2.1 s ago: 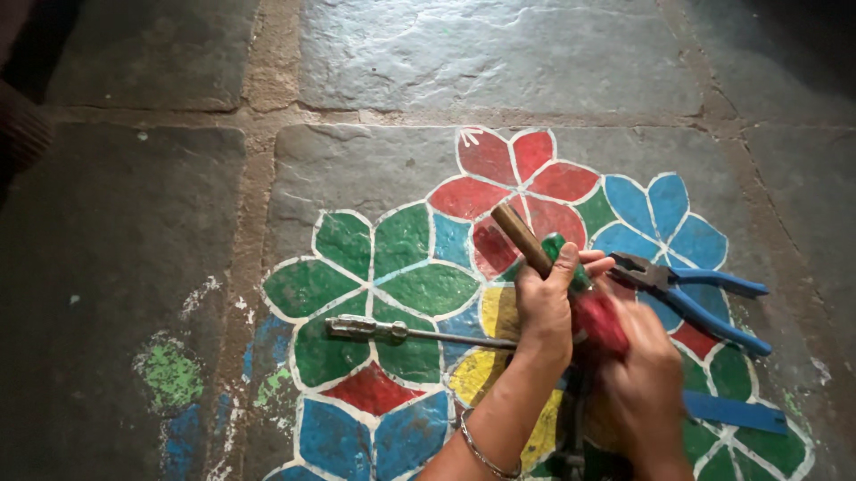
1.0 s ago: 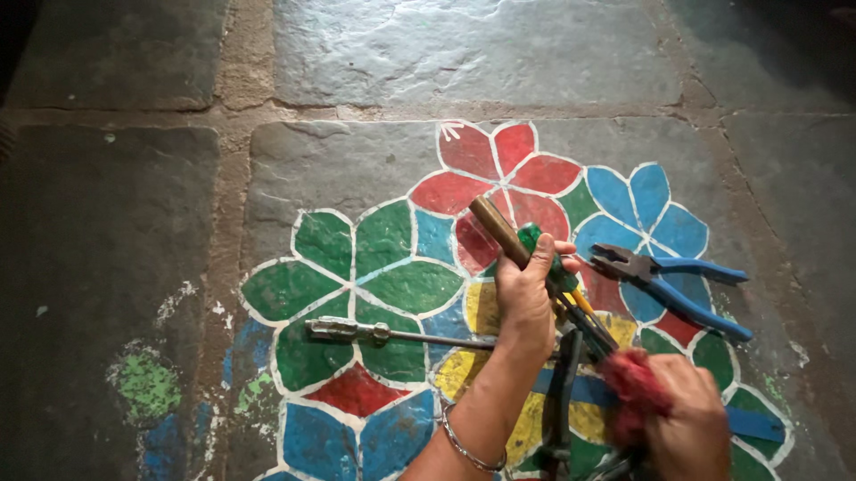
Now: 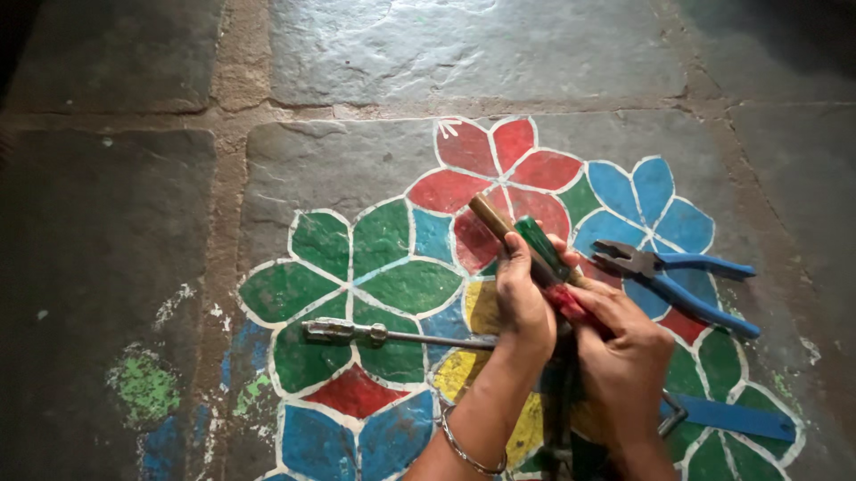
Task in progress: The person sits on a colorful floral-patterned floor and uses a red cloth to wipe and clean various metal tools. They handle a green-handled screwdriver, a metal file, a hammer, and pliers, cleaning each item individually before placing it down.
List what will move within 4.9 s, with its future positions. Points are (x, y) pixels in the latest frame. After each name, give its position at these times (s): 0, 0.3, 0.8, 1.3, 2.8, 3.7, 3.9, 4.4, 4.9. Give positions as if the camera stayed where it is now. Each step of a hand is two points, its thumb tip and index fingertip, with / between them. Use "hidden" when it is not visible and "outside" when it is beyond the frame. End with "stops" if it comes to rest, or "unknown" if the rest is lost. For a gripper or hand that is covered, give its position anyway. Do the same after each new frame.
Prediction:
red cloth: (566, 301) (618, 367) (567, 326) (562, 305) (617, 378) (565, 273) (573, 325) (552, 276) (570, 278)
wooden-handled metal file: (546, 278) (555, 287) (542, 273) (534, 263) (552, 297) (522, 253) (548, 288) (516, 251) (521, 247)
green-handled screwdriver: (547, 253) (554, 261) (545, 246) (539, 241) (556, 272) (552, 261) (551, 258) hidden hidden
left hand: (506, 235)/(534, 235) (510, 236)/(539, 236) (512, 236)/(539, 238) (511, 236)/(542, 238) (513, 242)/(543, 244) (518, 249)/(541, 237) (517, 242)/(556, 251) (516, 250)/(534, 236) (519, 247)/(541, 243)
right hand: (582, 318)/(572, 283) (644, 384)/(626, 341) (573, 343)/(567, 292) (588, 325)/(575, 282) (647, 391)/(627, 354) (602, 298)/(584, 255) (603, 344)/(588, 311) (573, 293)/(558, 261) (604, 294)/(583, 251)

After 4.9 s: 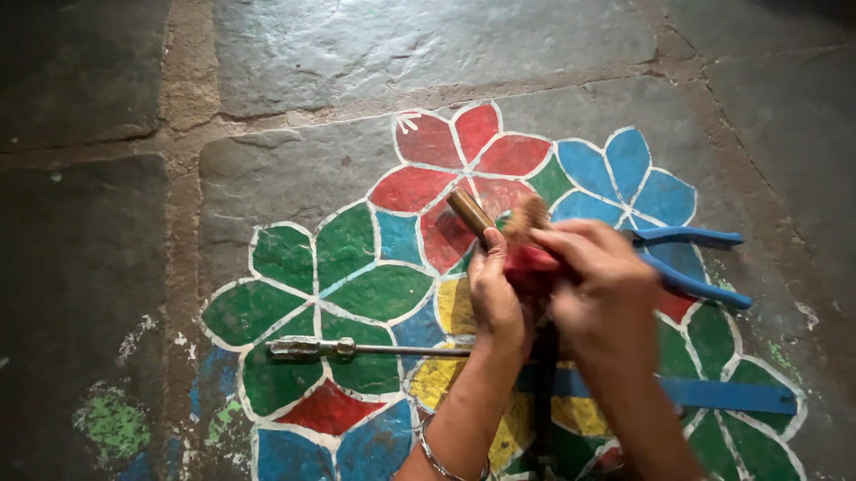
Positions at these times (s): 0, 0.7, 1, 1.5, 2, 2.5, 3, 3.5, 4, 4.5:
red cloth: (531, 261) (507, 255) (594, 344) (548, 334) (531, 304) (549, 320) (553, 433) (551, 442) stops
wooden-handled metal file: (488, 232) (484, 236) (529, 288) (523, 279) (492, 237) (511, 266) (548, 283) stops
green-handled screwdriver: hidden hidden (532, 261) (525, 248) (519, 235) (519, 239) (543, 264) stops
blue-handled screwdriver: hidden hidden (556, 315) hidden hidden hidden (570, 332) stops
left hand: (485, 232)/(508, 226) (488, 234)/(506, 219) (485, 231)/(517, 232) (484, 233)/(516, 233) (486, 231)/(521, 234) (483, 230)/(518, 232) (540, 245)/(524, 227) (540, 248)/(525, 229) (538, 249)/(528, 236) (540, 248)/(535, 236)
right hand: (567, 273)/(540, 231) (535, 271)/(516, 233) (622, 361)/(599, 319) (580, 353)/(553, 308) (545, 311)/(531, 284) (585, 344)/(552, 299) (566, 429)/(557, 403) (554, 451)/(551, 430) (573, 457)/(547, 433) (561, 456)/(552, 435)

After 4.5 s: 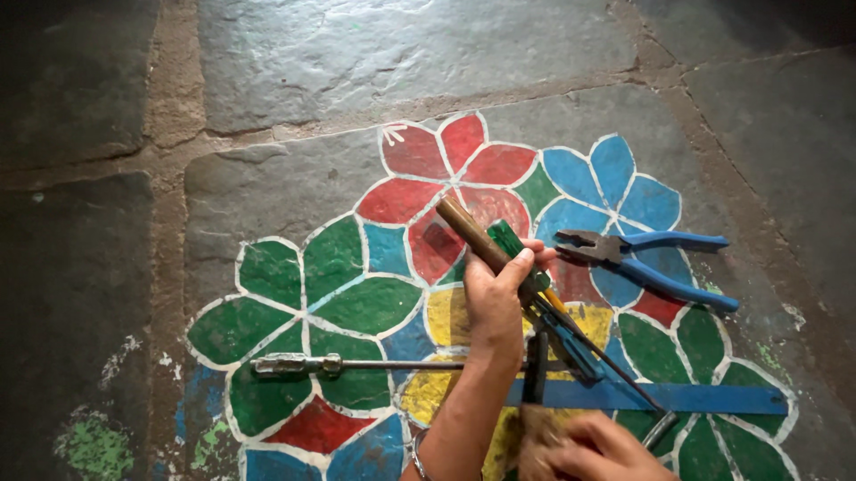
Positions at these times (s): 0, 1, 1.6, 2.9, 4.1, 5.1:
red cloth: (542, 444) (647, 429) (597, 465) (621, 412) (549, 302) (611, 337)
wooden-handled metal file: (539, 290) (533, 293) (537, 292) (536, 291) (512, 274) (541, 283)
green-handled screwdriver: (532, 271) (532, 273) (535, 274) (533, 273) (508, 238) (530, 243)
right hand: (556, 461)/(547, 439) (691, 453)/(659, 417) (605, 476)/(608, 474) (648, 426)/(621, 384) (554, 309)/(551, 271) (584, 332)/(595, 321)

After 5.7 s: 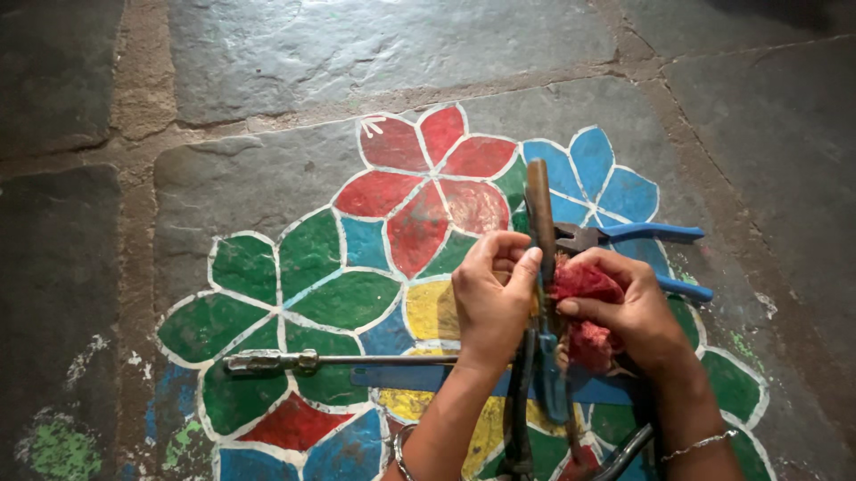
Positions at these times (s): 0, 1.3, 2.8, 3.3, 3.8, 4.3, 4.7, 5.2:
red cloth: (586, 311) (585, 329) (606, 362) (607, 356) (594, 367) (598, 363) (600, 364) (588, 367)
wooden-handled metal file: (550, 281) (549, 286) (533, 252) (549, 254) (538, 251) (536, 260) (532, 260) (534, 251)
green-handled screwdriver: (526, 224) (526, 271) (544, 335) (549, 340) (540, 333) (546, 345) (541, 333) (536, 332)
blue-handled screwdriver: (547, 350) (529, 370) (545, 380) (558, 413) (556, 413) (558, 429) (552, 413) (553, 411)
left hand: (537, 250)/(528, 245) (556, 254)/(538, 238) (549, 259)/(559, 266) (575, 286)/(572, 290) (547, 254)/(557, 250) (568, 283)/(554, 278) (543, 256)/(550, 245) (547, 252)/(549, 261)
right hand: (561, 309)/(563, 280) (563, 292)/(560, 264) (570, 338)/(583, 339) (585, 306)/(582, 317) (566, 340)/(575, 344) (570, 320)/(556, 316) (566, 322)/(577, 329) (556, 335)/(569, 336)

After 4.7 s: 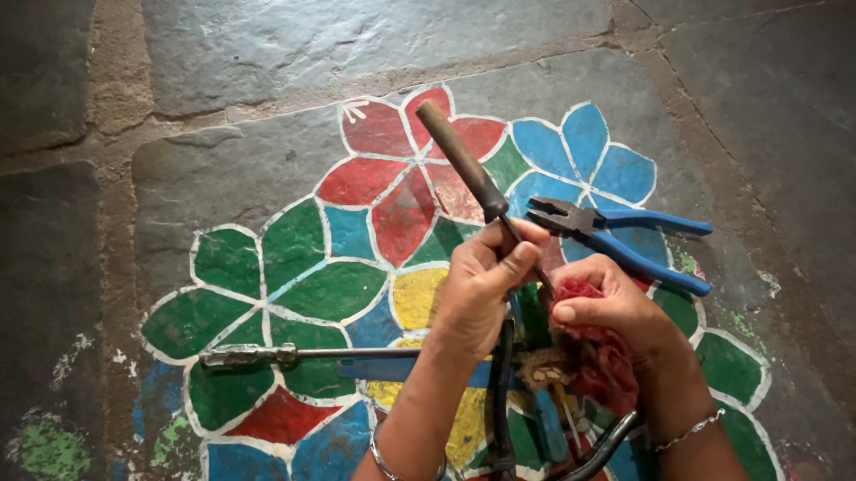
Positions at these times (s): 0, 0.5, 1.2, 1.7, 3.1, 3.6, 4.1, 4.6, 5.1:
red cloth: (595, 353) (584, 356) (585, 352) (583, 360) (597, 361) (586, 342) (646, 294) (777, 344) (727, 302)
wooden-handled metal file: (523, 249) (525, 239) (522, 241) (500, 249) (502, 252) (523, 270) (657, 211) (803, 262) (766, 246)
blue-handled screwdriver: (544, 405) (546, 402) (554, 407) (541, 394) (530, 350) (545, 369) (550, 371) (545, 377) (546, 380)
left hand: (533, 244)/(540, 232) (537, 240)/(540, 249) (531, 244)/(556, 231) (525, 236)/(518, 256) (451, 205)/(454, 205) (491, 215)/(487, 226) (473, 219)/(489, 244) (499, 238)/(489, 229) (500, 237)/(496, 237)
right hand: (560, 310)/(572, 317) (550, 325)/(564, 324) (554, 307)/(568, 316) (550, 331)/(554, 331) (554, 316)/(558, 336) (559, 294)/(551, 269) (689, 215)/(656, 212) (759, 219)/(721, 216) (750, 222)/(702, 227)

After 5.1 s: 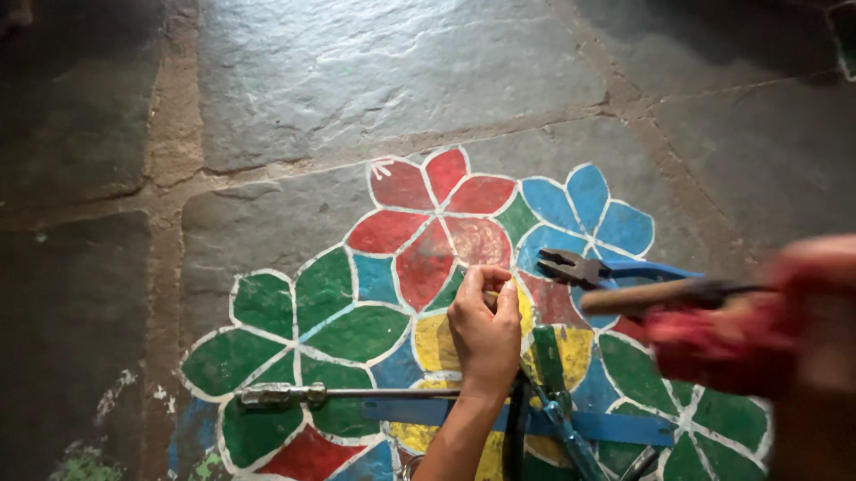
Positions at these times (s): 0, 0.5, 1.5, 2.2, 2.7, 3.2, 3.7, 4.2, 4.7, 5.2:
red cloth: (722, 341) (743, 370) (637, 340) (634, 346) (686, 296) (532, 304) (557, 301) (557, 312) (571, 303) (601, 300)
wooden-handled metal file: (752, 290) (795, 320) (719, 283) (549, 276) (538, 326) (510, 292) (523, 278) (486, 287) (473, 268) (483, 274)
green-handled screwdriver: (550, 365) (550, 365) (550, 365) (550, 365) (550, 365) (550, 365) (550, 365) (550, 365) (550, 365) (550, 340)
blue-handled screwdriver: (558, 418) (559, 420) (556, 418) (544, 400) (557, 401) (541, 396) (557, 393) (537, 376) (544, 380) (559, 384)
left hand: (510, 279)/(507, 280) (511, 281)/(509, 281) (508, 281)/(507, 283) (451, 262)/(464, 266) (473, 256)/(489, 282) (465, 264)/(476, 269) (504, 262)/(503, 258) (444, 251)/(446, 261) (484, 254)/(485, 265) (495, 280)/(494, 251)
right hand: (735, 268)/(694, 272) (675, 279)/(657, 287) (679, 274)/(661, 300) (665, 278)/(642, 274) (768, 289)/(761, 293) (525, 312)/(532, 284) (568, 318)/(551, 280) (532, 316)/(546, 308) (547, 311)/(546, 303) (592, 284)/(583, 284)

